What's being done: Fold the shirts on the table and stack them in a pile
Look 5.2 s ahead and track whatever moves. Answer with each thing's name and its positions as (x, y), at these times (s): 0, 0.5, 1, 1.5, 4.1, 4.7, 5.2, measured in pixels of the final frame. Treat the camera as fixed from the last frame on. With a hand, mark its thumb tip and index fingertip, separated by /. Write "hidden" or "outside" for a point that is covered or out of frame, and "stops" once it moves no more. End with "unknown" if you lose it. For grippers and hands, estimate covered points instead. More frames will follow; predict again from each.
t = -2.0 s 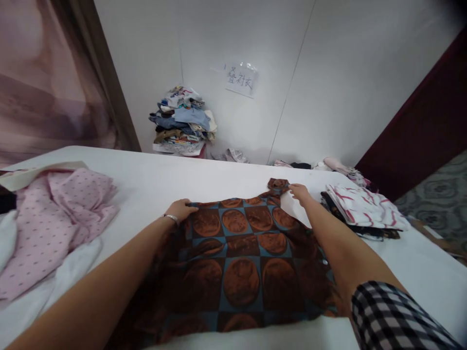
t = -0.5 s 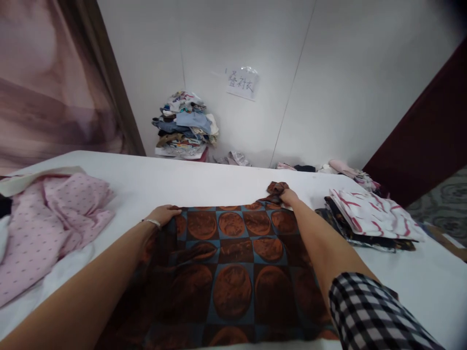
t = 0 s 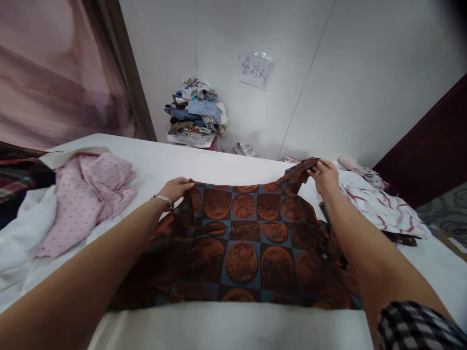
brown and blue patterned shirt: (239, 248) (242, 263) (238, 264) (230, 270) (235, 256) (239, 254) (239, 259)
left hand: (196, 185)/(191, 188) (173, 250)/(188, 240) (167, 256)/(177, 255) (201, 270)/(205, 245) (189, 228)/(176, 218) (177, 229)/(176, 212) (178, 228)/(171, 210)
right hand: (317, 163)/(320, 162) (370, 269)/(370, 262) (379, 272)/(383, 263) (256, 308)/(246, 287) (326, 224)/(320, 218) (330, 233)/(324, 226) (331, 231)/(324, 229)

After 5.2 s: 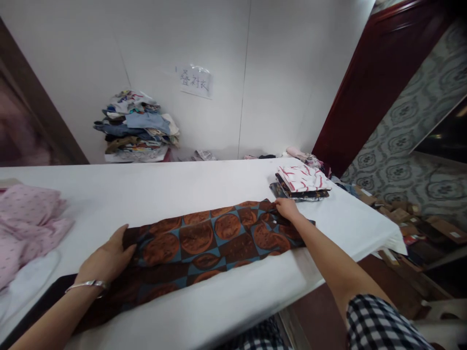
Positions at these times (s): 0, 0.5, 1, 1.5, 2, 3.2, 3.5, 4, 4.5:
brown and blue patterned shirt: (207, 249) (206, 247) (211, 247) (217, 247) (223, 244) (251, 240) (254, 237) (249, 234) (217, 247)
left hand: (136, 241)/(125, 228) (135, 242)/(124, 233) (124, 248)/(128, 243) (131, 251)/(117, 242) (135, 253)/(129, 249) unknown
right hand: (277, 203)/(273, 204) (270, 205)/(262, 193) (267, 195)/(265, 196) (269, 204)/(266, 203) (245, 232)/(241, 224) (253, 228)/(247, 227) (255, 226)/(249, 225) (234, 258)/(226, 231) (234, 244)/(233, 248)

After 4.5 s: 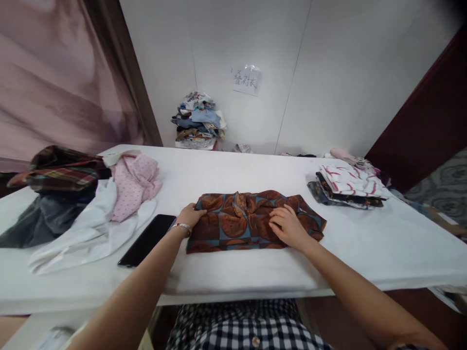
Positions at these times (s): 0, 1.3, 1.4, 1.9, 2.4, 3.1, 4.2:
brown and blue patterned shirt: (253, 222) (246, 225) (245, 225) (241, 224) (243, 223) (254, 222) (275, 218)
left hand: (205, 210)/(201, 209) (202, 209)/(199, 205) (202, 209)/(199, 205) (201, 208)/(198, 204) (201, 208)/(197, 203) (206, 209)/(193, 202) (265, 216)/(260, 203)
right hand: (269, 222)/(268, 225) (225, 202)/(229, 191) (222, 202)/(226, 190) (263, 203)/(263, 202) (311, 216)/(310, 216) (227, 213)/(233, 200) (280, 202)/(268, 205)

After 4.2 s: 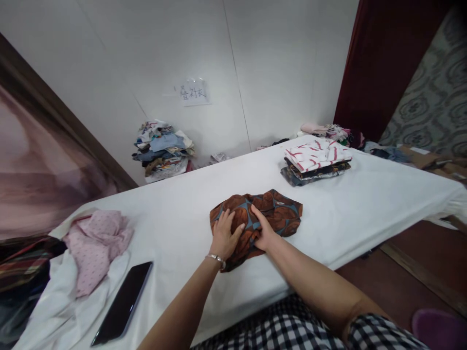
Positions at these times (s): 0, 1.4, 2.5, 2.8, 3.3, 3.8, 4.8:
brown and blue patterned shirt: (252, 224) (248, 225) (226, 246) (226, 251) (221, 254) (228, 250) (223, 254)
left hand: (241, 225)/(235, 213) (255, 207)/(254, 201) (209, 273)/(206, 275) (201, 242)/(201, 243) (204, 222)/(206, 225) (202, 251)/(203, 237) (215, 267)/(213, 249)
right hand: (250, 206)/(240, 214) (259, 232)/(259, 234) (259, 262)/(252, 259) (248, 224)/(251, 210) (248, 232)/(248, 220) (257, 243)/(250, 227) (240, 240)/(236, 226)

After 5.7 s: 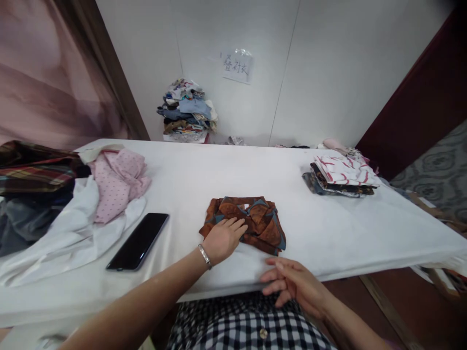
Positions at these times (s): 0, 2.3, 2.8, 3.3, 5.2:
brown and blue patterned shirt: (247, 223) (344, 162) (348, 168) stops
pink dotted shirt: (119, 179) (119, 179) (119, 179) (119, 179) (240, 215)
right hand: (277, 262)/(266, 261) (342, 159)/(349, 152) unknown

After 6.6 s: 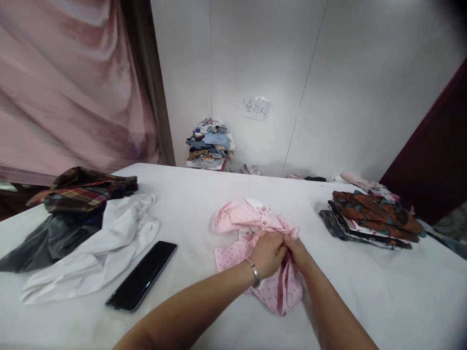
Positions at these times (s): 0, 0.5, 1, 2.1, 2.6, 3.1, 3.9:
pink dotted shirt: (254, 248) (260, 255) (264, 183) (250, 243) (255, 169) (253, 102) (251, 223)
left hand: (286, 248)/(291, 253) (233, 230)/(230, 221) (227, 102)/(227, 104) (268, 197)/(270, 183) unknown
right hand: (283, 234)/(273, 233) (287, 225)/(282, 223) (332, 120)/(334, 121) (275, 215)/(272, 215) (307, 101)/(294, 107) outside/(353, 2) (308, 232)/(306, 229)

